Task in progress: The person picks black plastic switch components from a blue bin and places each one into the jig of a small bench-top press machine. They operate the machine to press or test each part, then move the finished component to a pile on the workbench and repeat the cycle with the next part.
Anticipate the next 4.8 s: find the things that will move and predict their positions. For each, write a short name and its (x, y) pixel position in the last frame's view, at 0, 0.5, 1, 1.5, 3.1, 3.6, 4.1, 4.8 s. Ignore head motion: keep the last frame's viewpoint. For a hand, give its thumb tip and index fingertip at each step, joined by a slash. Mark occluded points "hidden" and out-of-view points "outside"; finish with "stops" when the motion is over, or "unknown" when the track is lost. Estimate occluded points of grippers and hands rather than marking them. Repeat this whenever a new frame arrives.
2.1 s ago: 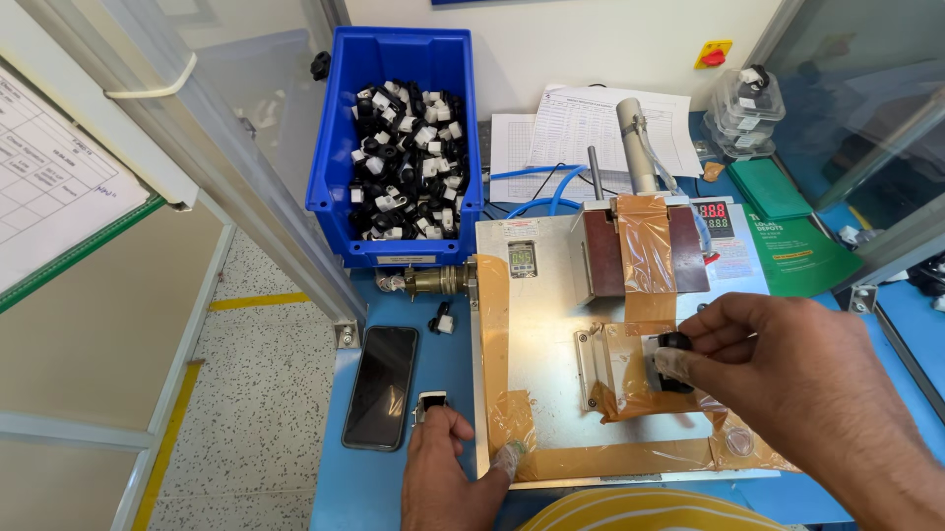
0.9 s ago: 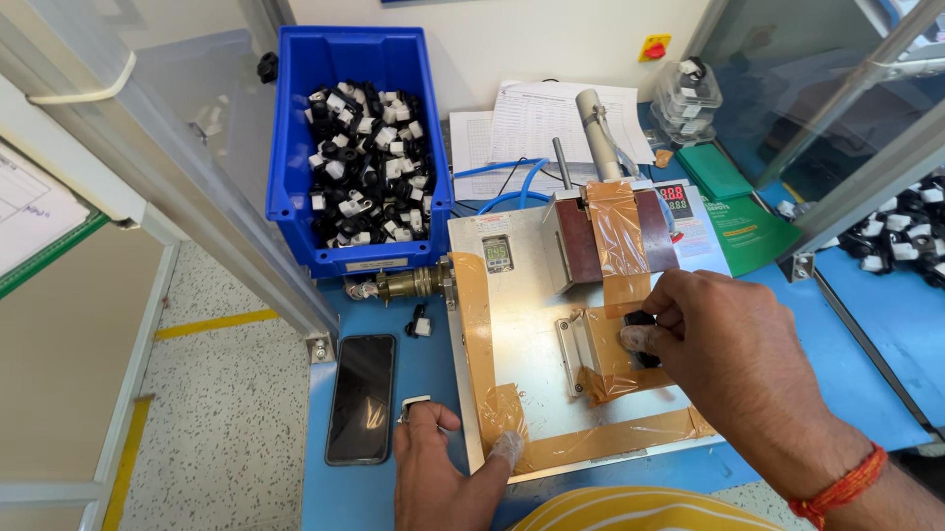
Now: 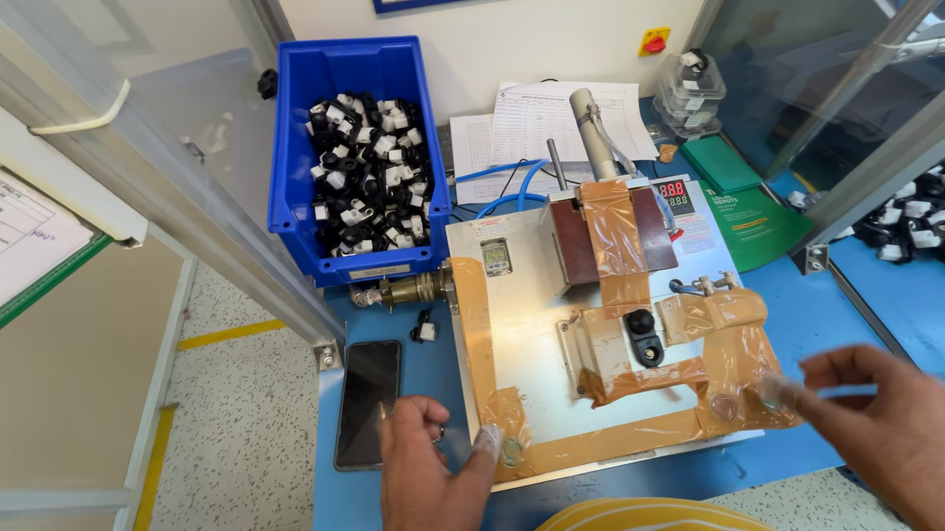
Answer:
black plastic switch with white connector: hidden hidden hidden hidden hidden hidden (890, 280) (866, 373)
left hand: (497, 432)/(442, 410) (601, 379)/(531, 347) (651, 327)/(574, 279) (647, 328)/(573, 270) (633, 342)/(543, 270) (635, 341)/(553, 268) (658, 332)/(623, 267) (665, 340)/(647, 305)
right hand: (767, 384)/(803, 379) (769, 402)/(796, 418) (751, 403)/(794, 412) (753, 412)/(783, 406) (827, 338)/(856, 354) unknown

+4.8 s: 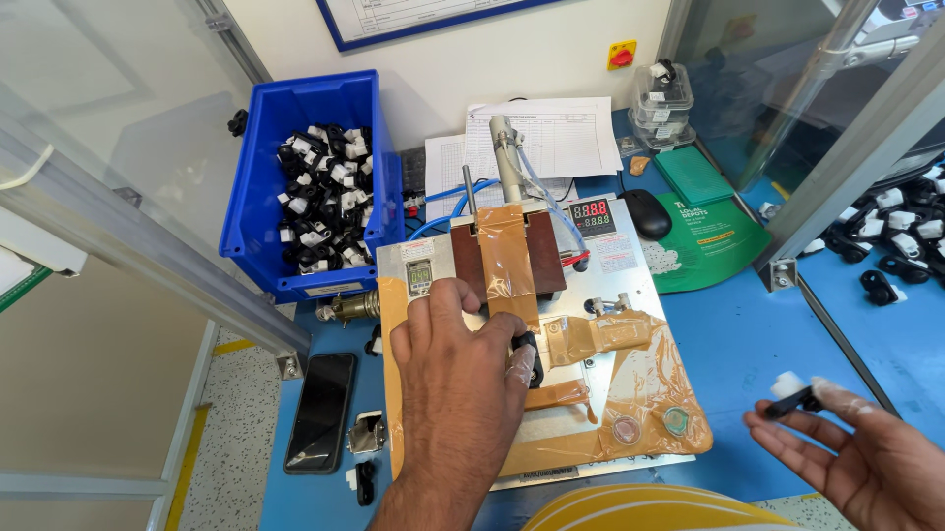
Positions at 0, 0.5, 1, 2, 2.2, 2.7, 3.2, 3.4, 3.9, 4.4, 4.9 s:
black plastic switch with white connector: (530, 360) (530, 360) (530, 360) (530, 360) (472, 343) (274, 283) (319, 365) hidden hidden hidden hidden
black plastic switch with white connector: (793, 397) (760, 450) (745, 417) (755, 423) (695, 419) (545, 367) (533, 363) (520, 362) (529, 364) stops
left hand: (528, 360)/(516, 326) (530, 363)/(517, 331) (525, 350)/(513, 321) (520, 358)/(519, 316) (519, 353)/(521, 308) (283, 285)/(257, 259) (319, 343)/(302, 321) (236, 162)/(180, 126) (375, 443)/(366, 391) (444, 366)/(425, 316) (496, 362)/(462, 303)
right hand: (821, 384)/(790, 403) (741, 411)/(742, 431) (691, 420)/(734, 426) (743, 409)/(746, 387) (702, 415)/(713, 391) (532, 366)/(555, 354) (508, 357)/(529, 346) (490, 357)/(512, 340) (725, 440)/(751, 448) (702, 427)/(743, 452) (683, 426)/(736, 449)

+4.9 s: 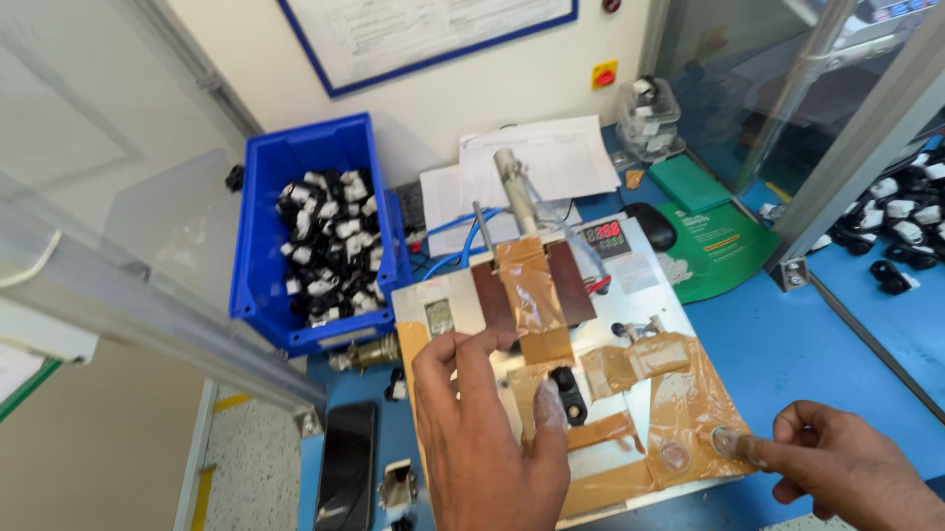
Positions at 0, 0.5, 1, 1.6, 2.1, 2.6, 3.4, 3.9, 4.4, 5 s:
black plastic switch with white connector: hidden hidden hidden hidden hidden (881, 280) (814, 391) (814, 454) (790, 424) (820, 399)
left hand: (546, 398)/(502, 341) (561, 390)/(508, 326) (568, 383)/(495, 316) (565, 385)/(490, 328) (562, 387)/(500, 339) (563, 386)/(513, 326) (555, 393)/(550, 378) (548, 379)/(538, 364) (547, 384)/(543, 355) (548, 380)/(545, 340)
right hand: (727, 436)/(786, 455) (729, 437)/(787, 455) (789, 444)/(824, 460) (826, 382)/(871, 401) unknown

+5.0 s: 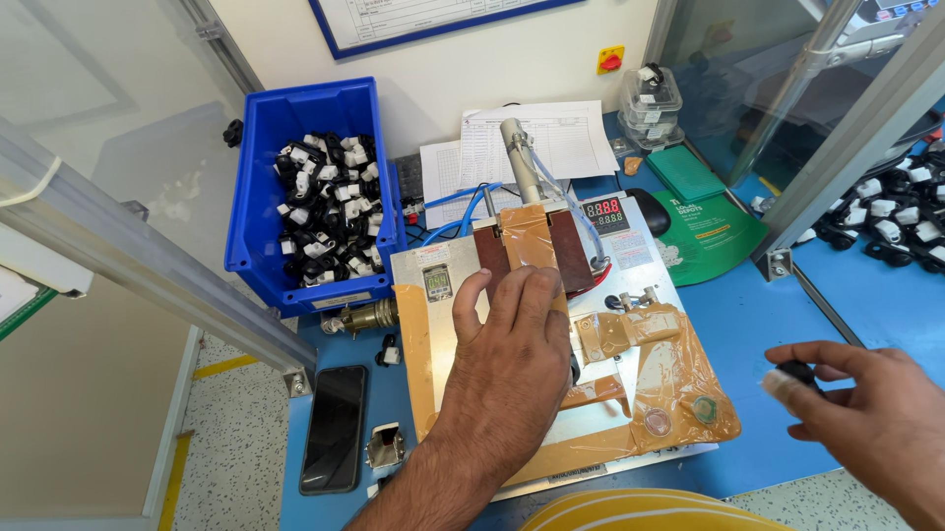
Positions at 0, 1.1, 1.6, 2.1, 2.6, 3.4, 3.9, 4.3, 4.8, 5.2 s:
black plastic switch with white connector: (573, 370) (372, 395) (232, 138) hidden hidden hidden hidden hidden hidden hidden
black plastic switch with white connector: (796, 381) (563, 355) stops
black plastic switch with white connector: hidden hidden hidden hidden hidden hidden hidden hidden (822, 236) (832, 390)
left hand: (547, 344)/(546, 306) (352, 388)/(335, 374) (223, 127)/(154, 79) (456, 450)/(449, 398) (538, 340)/(485, 310) (549, 354)/(483, 319) (549, 348)/(484, 305) (545, 349)/(477, 318) (543, 348)/(486, 320) (550, 357)/(492, 315)
right hand: (755, 371)/(767, 360) (548, 360)/(570, 339) (564, 369)/(591, 339) (729, 413)/(748, 424) (710, 411)/(746, 421) (698, 411)/(726, 408) (797, 351)/(815, 371) (801, 241)/(814, 217) (790, 255)/(795, 225) (801, 368)/(805, 360)

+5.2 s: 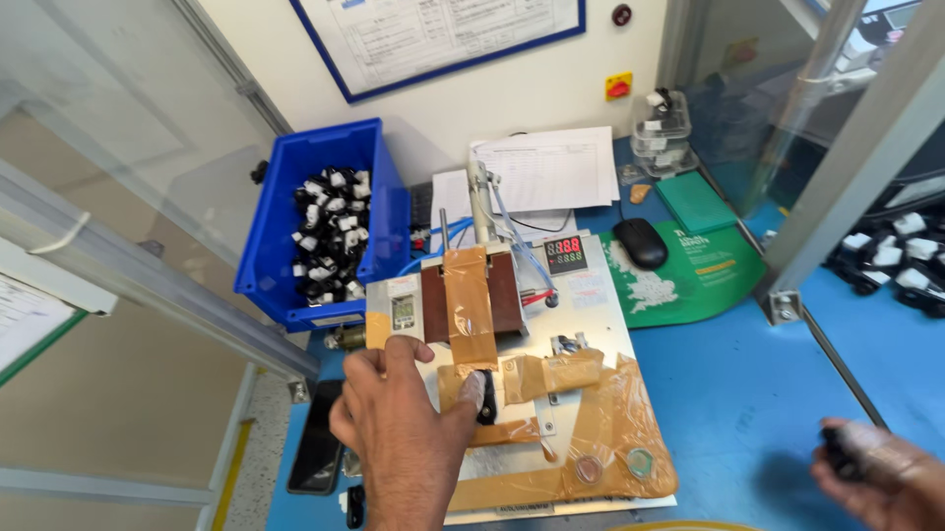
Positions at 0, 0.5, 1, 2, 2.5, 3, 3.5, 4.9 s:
black plastic switch with white connector: (484, 398) (484, 398) (484, 398) (339, 351) (248, 321) hidden hidden hidden
black plastic switch with white connector: (845, 453) (731, 470) (712, 453) (618, 456) (481, 396) (464, 397) stops
left hand: (478, 395)/(426, 351) (478, 396)/(467, 368) (477, 398)/(467, 376) (477, 403)/(467, 356) (230, 323)/(203, 308) (244, 179)/(173, 144) (370, 450)/(372, 411) (467, 389)/(415, 351)
right hand: (813, 424)/(825, 414) (715, 460)/(723, 458) (664, 457)/(712, 452) (625, 446)/(649, 426) (477, 388)/(505, 375) (464, 384)/(494, 367) (718, 469)/(750, 489) (649, 470)/(694, 479)

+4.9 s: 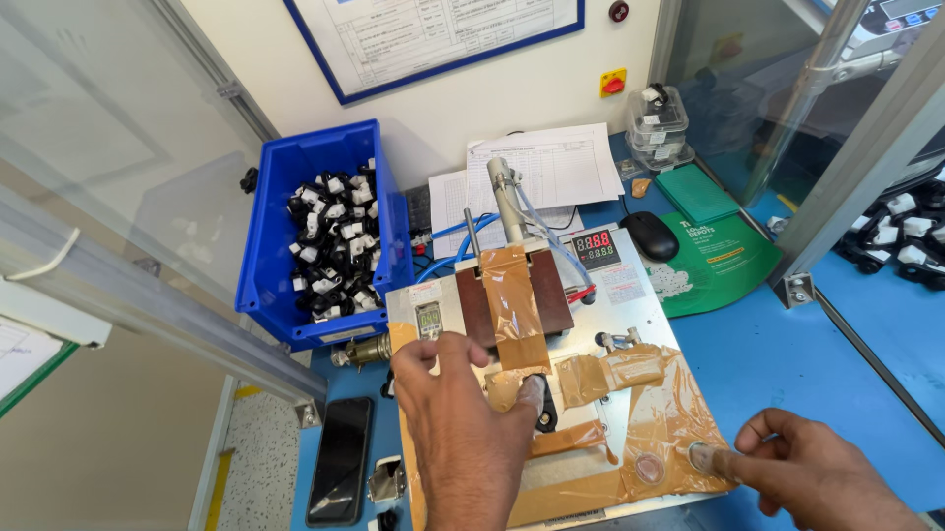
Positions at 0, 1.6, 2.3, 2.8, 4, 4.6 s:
black plastic switch with white connector: (542, 404) (542, 404) (542, 404) (542, 404) (478, 326) hidden
black plastic switch with white connector: hidden hidden (767, 457) (779, 430) (617, 430) (556, 396)
left hand: (535, 391)/(477, 356) (530, 398)/(515, 370) (537, 403)/(517, 371) (538, 401)/(518, 381) (465, 323)/(441, 302) (325, 290)/(294, 286)

